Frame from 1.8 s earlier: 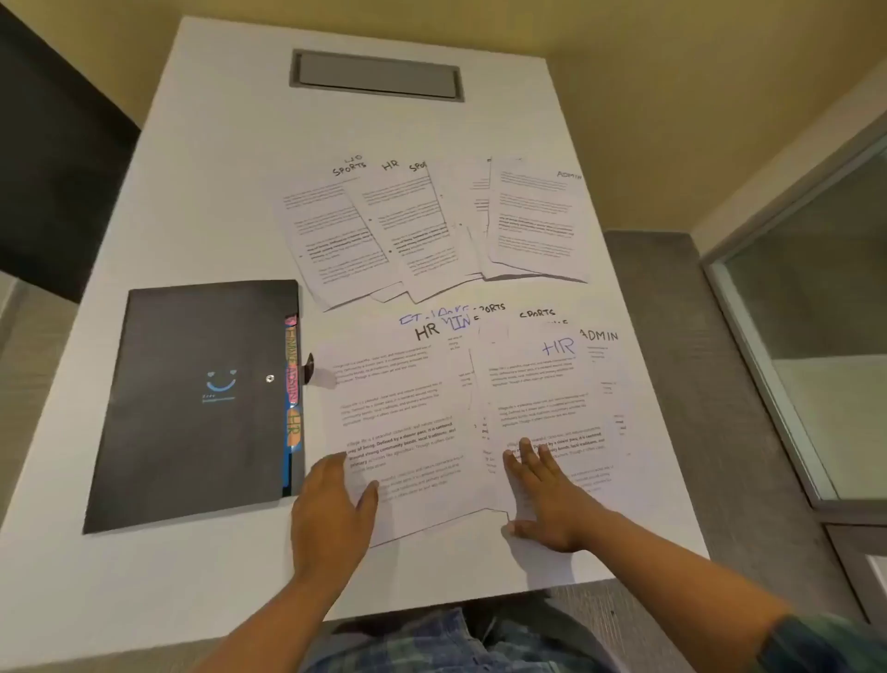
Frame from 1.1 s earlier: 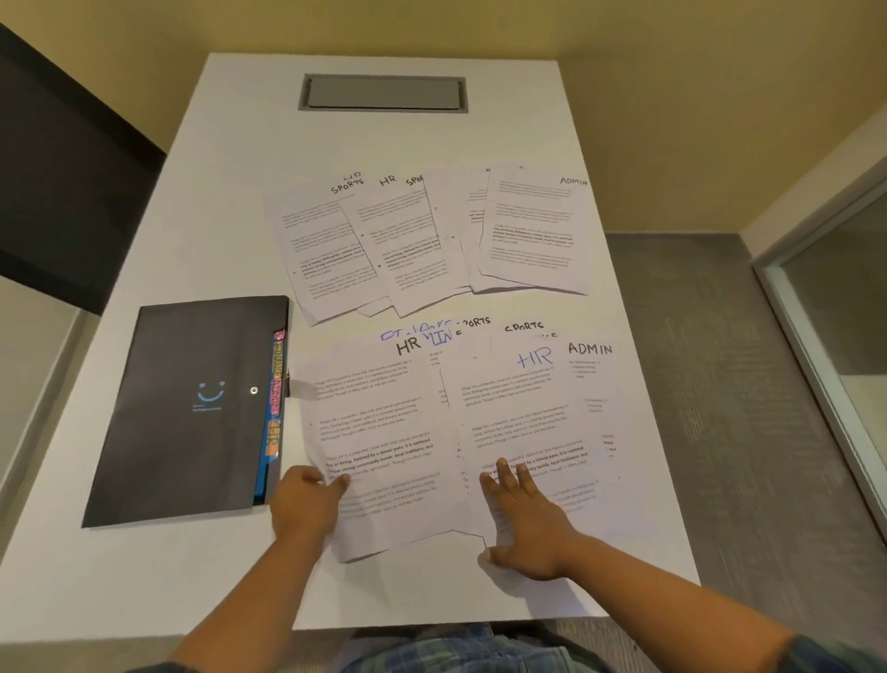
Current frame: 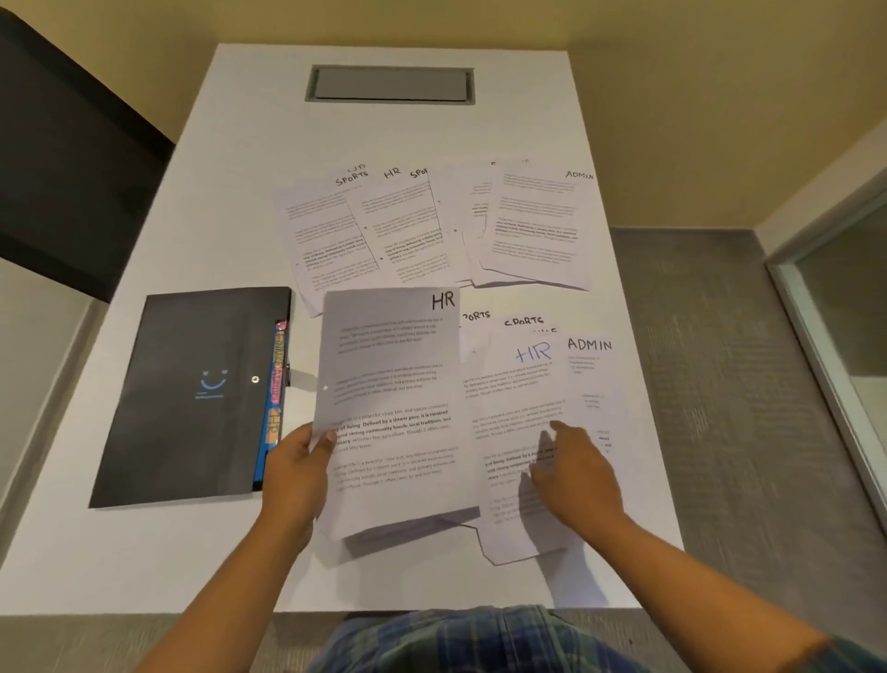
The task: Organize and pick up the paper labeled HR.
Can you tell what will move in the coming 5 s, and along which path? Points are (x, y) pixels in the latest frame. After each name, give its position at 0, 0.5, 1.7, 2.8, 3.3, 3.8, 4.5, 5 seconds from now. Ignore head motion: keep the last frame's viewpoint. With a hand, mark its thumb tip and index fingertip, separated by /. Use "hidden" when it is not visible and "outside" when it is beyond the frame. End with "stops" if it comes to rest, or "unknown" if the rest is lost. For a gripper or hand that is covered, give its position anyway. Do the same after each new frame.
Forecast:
paper sheet labeled HR in black: (392, 407) (420, 404) (392, 402) (440, 394) (445, 386) (442, 388) (445, 407) (493, 402)
paper sheet labeled HR in blue: (516, 447) (523, 449) (541, 352) (464, 412) (461, 405) (444, 387) (449, 406) (493, 402)
left hand: (333, 428)/(342, 420) (360, 431)/(366, 420) (341, 419)/(349, 409) (366, 399)/(378, 396) (368, 404)/(378, 393) (357, 411)/(364, 403) (345, 422)/(338, 426) (412, 407)/(413, 386)
right hand: (529, 461)/(553, 420) (557, 468)/(604, 451) (603, 389)/(598, 385) (521, 428)/(512, 410) (523, 437)/(516, 417) (515, 420)/(503, 433) (495, 446)/(490, 452) (542, 411)/(540, 403)

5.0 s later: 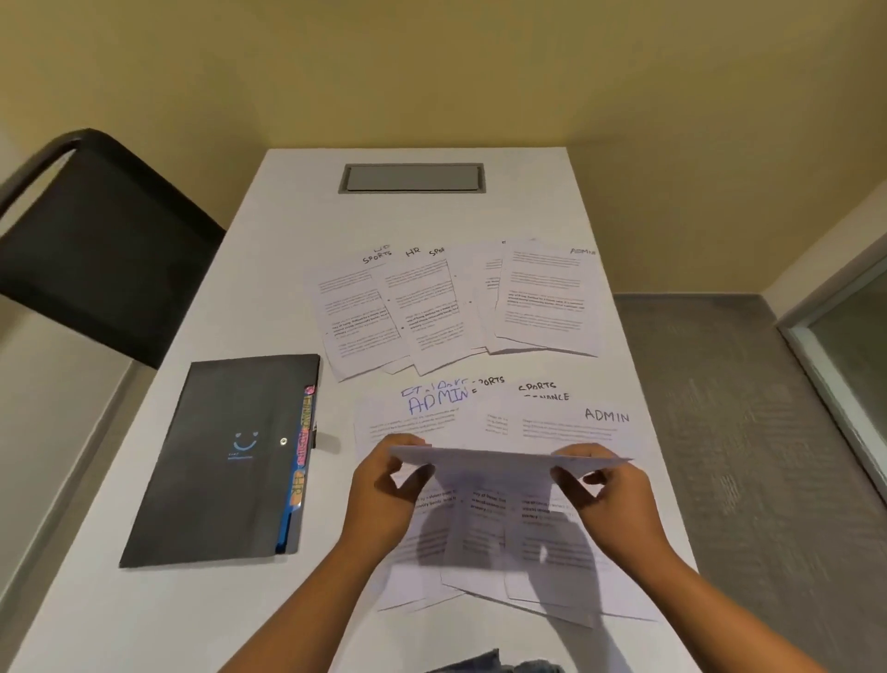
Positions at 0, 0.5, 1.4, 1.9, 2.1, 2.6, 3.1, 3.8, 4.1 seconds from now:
paper sheet labeled HR in black: (507, 465) (481, 428) hidden hidden hidden hidden hidden hidden hidden
paper sheet labeled HR in blue: (507, 465) (481, 428) (468, 368) (464, 353) (466, 357) (468, 359) (484, 396) (480, 414) (489, 408)
paper sheet labeled HR in black: (355, 305) (355, 305) (355, 305) (355, 305) (351, 304) (347, 297) (320, 332) (210, 270) (319, 303)
paper sheet labeled SPORTS: (360, 315) (360, 315) (360, 315) (360, 315) (358, 313) (361, 312) (350, 345) (336, 348) (336, 348)
left hand: (430, 469)/(432, 449) (416, 413)/(421, 405) (363, 332)/(353, 341) (366, 323)/(324, 330) (367, 326)/(329, 324) (331, 307)/(327, 303) (287, 338)/(300, 341) (149, 292)/(164, 284) (247, 311)/(272, 309)
right hand: (555, 474)/(552, 466) (550, 439)/(539, 425) (519, 377)/(513, 375) (505, 353)/(507, 358) (511, 369)/(507, 363) (516, 369)/(512, 365) (543, 417)/(539, 411) (537, 432)/(535, 427) (542, 428)/(536, 421)

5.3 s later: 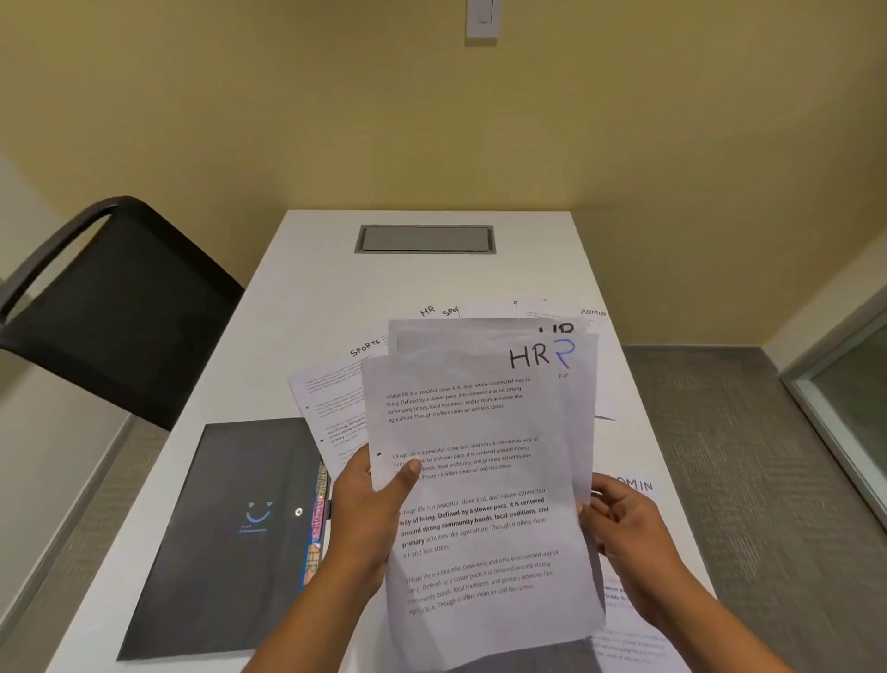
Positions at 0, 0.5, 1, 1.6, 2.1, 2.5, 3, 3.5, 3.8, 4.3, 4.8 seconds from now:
paper sheet labeled HR in black: (482, 502) (500, 507) (498, 466) (483, 439) (489, 399) (498, 410) (491, 400) (469, 393) (471, 390) (491, 394) (529, 412)
paper sheet labeled HR in black: (416, 316) (416, 316) (416, 316) (416, 316) (416, 316) (416, 316) (416, 316) (419, 338) (417, 324) (393, 242) (385, 199)
left hand: (419, 462)/(407, 441) (448, 485)/(440, 461) (455, 484)/(440, 455) (442, 431)/(442, 427) (408, 355)/(398, 356) (383, 325)/(362, 326) (387, 342)/(360, 332) (386, 346)/(357, 342) (360, 319)/(364, 324) (325, 243)/(326, 243) (329, 211)/(315, 179)
right hand: (572, 511)/(557, 485) (544, 491)/(545, 474) (539, 479)/(543, 455) (540, 461)/(533, 443) (545, 430)/(533, 428) (545, 441)/(537, 437) (531, 425)/(529, 431) (519, 424)/(513, 421) (520, 425)/(514, 423) (544, 432)/(535, 425) (587, 448)/(577, 441)

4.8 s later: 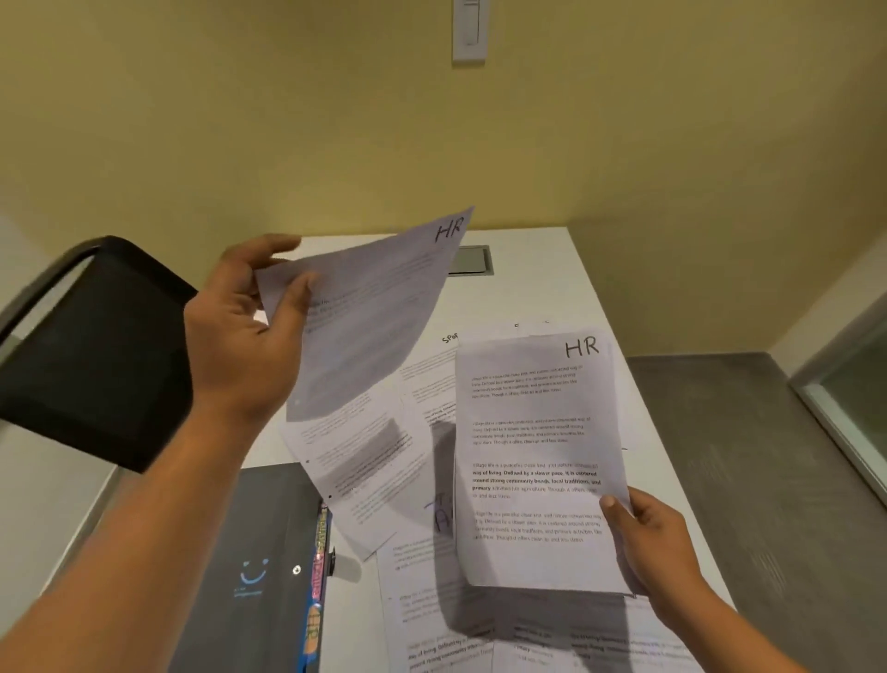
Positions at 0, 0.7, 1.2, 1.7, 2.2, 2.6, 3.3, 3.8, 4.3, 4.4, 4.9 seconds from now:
paper sheet labeled HR in black: hidden hidden hidden hidden (512, 488) (512, 492) (519, 503) (519, 515) (540, 519) (538, 513) (527, 502)
paper sheet labeled HR in blue: hidden hidden hidden hidden hidden (520, 511) (528, 528) (529, 548) (544, 561) (542, 550) (527, 538)
paper sheet labeled HR in black: (541, 461) (585, 558) (518, 466) (498, 478) (524, 511) (524, 519) (529, 539) (533, 565) (546, 587) (544, 576) (534, 563)
paper sheet labeled HR in black: (360, 316) (542, 522) (547, 571) (513, 546) (531, 551) (531, 552) (541, 575) (547, 607) (561, 640) (558, 627) (545, 606)
left hand: (311, 269)/(292, 239) (464, 363)/(467, 359) (417, 387)/(421, 393) (424, 412)/(386, 383) (424, 427)/(436, 431) (421, 427)/(429, 418) (418, 435)/(425, 423) (424, 447)/(370, 398) (400, 445)/(388, 422) (403, 445)/(405, 421) (396, 438)/(394, 415)
right hand: (605, 496)/(593, 488) (614, 511)/(600, 507) (598, 558)/(583, 544) (602, 508)/(570, 521) (583, 524)/(573, 511) (585, 526)/(574, 507) (590, 538)/(578, 518) (594, 549)/(583, 529) (617, 579)/(592, 536) (618, 569)/(591, 526) (603, 537)/(585, 514)

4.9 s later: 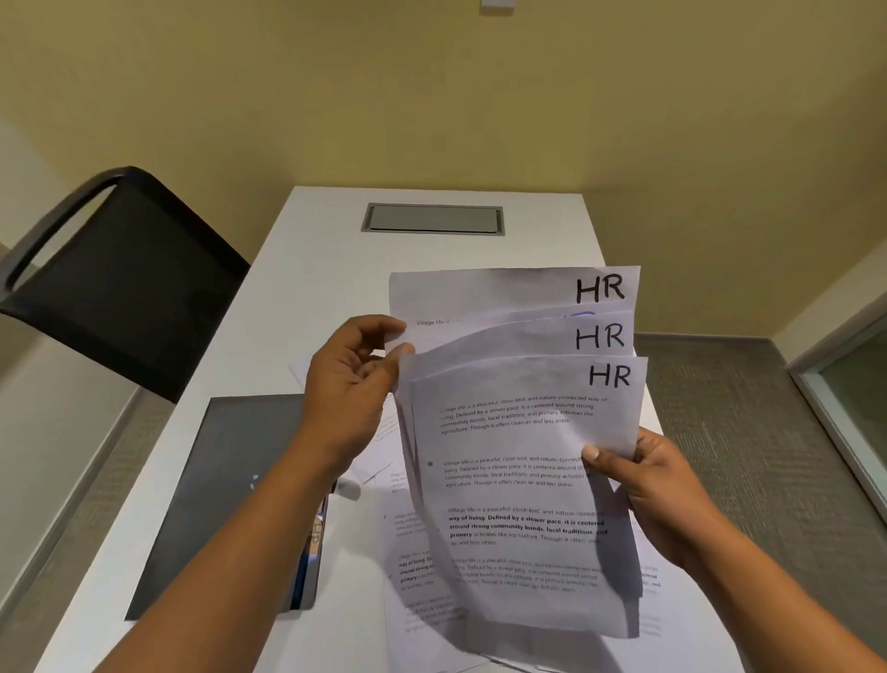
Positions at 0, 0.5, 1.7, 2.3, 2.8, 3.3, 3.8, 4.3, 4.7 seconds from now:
paper sheet labeled HR in black: (518, 413) (510, 407) (485, 395) (482, 377) (517, 363) hidden hidden hidden hidden
paper sheet labeled HR in blue: (516, 444) (509, 435) (512, 437) (489, 412) (523, 391) hidden hidden hidden hidden
paper sheet labeled HR in black: (520, 465) (513, 456) (521, 458) (521, 462) (540, 419) hidden hidden hidden hidden
paper sheet labeled HR in black: (527, 493) (517, 484) (514, 479) (518, 490) (533, 433) (524, 477) (523, 451) (514, 414) (507, 434)
left hand: (404, 347)/(404, 324) (415, 360)/(427, 350) (435, 361)/(429, 375) (403, 342)/(381, 321) (482, 424)/(469, 396) (474, 450)/(473, 426) (462, 433)/(454, 409) (472, 420)/(466, 406) (469, 438)/(464, 433)
right hand: (585, 454)/(570, 434) (575, 445)/(562, 423) (579, 452)/(555, 422) (582, 456)/(562, 425) (576, 441)/(579, 416) (562, 467)/(563, 441) (602, 404)/(591, 395) (546, 439)/(548, 429) (545, 460)/(538, 449)

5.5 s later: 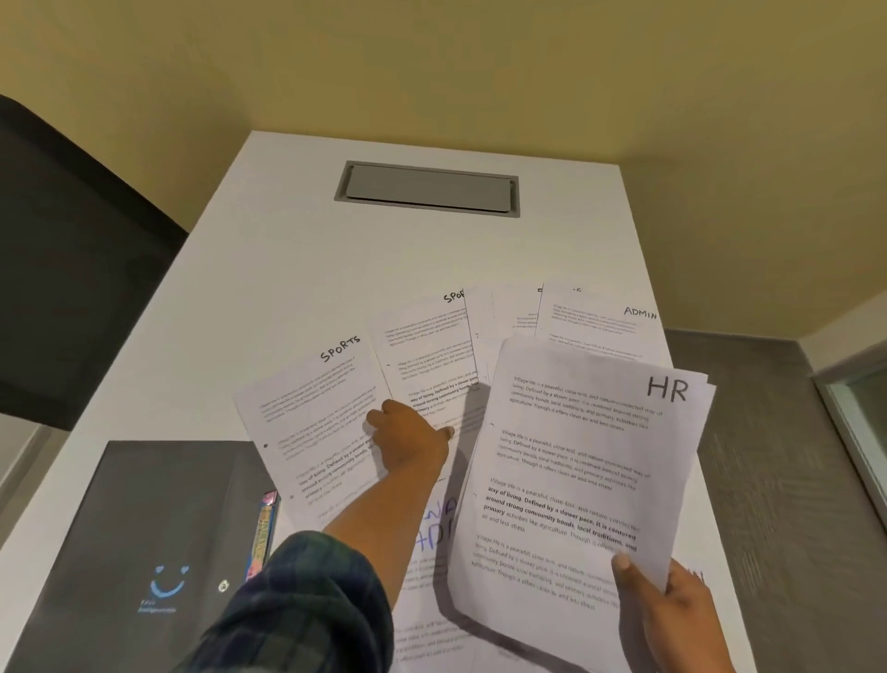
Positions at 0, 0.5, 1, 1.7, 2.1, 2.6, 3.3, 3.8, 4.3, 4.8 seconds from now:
paper sheet labeled HR in black: (575, 502) (555, 487) (522, 433) (417, 413) (409, 409) (390, 410) (422, 404) (438, 371) (417, 384) (383, 366)
paper sheet labeled SPORTS: (430, 375) (366, 415) (325, 403) stops
paper stack with ADMIN sheet on top: (603, 340) (603, 340) (603, 340) (569, 370) (550, 373) (527, 423) (536, 422) stops
paper sheet labeled HR in black: hidden hidden hidden hidden hidden (501, 312) (501, 312) (501, 328) (464, 293) (502, 153)
left hand: (452, 427)/(396, 415) (341, 449)/(322, 447) (461, 445)/(467, 447) (366, 448)/(368, 436) (359, 449)/(359, 436) (342, 450)/(345, 436) (373, 439)/(373, 428) (387, 413)/(390, 405) (371, 421)/(374, 414) (329, 413)/(332, 395)
right hand: (617, 565)/(606, 556) (595, 536)/(586, 522) (564, 474)/(556, 470) (570, 406)/(634, 406) (569, 417)/(595, 416) (546, 468)/(553, 445) (540, 358)/(564, 341) (503, 323)/(533, 320) (507, 285)/(515, 283) (563, 169)/(571, 163)

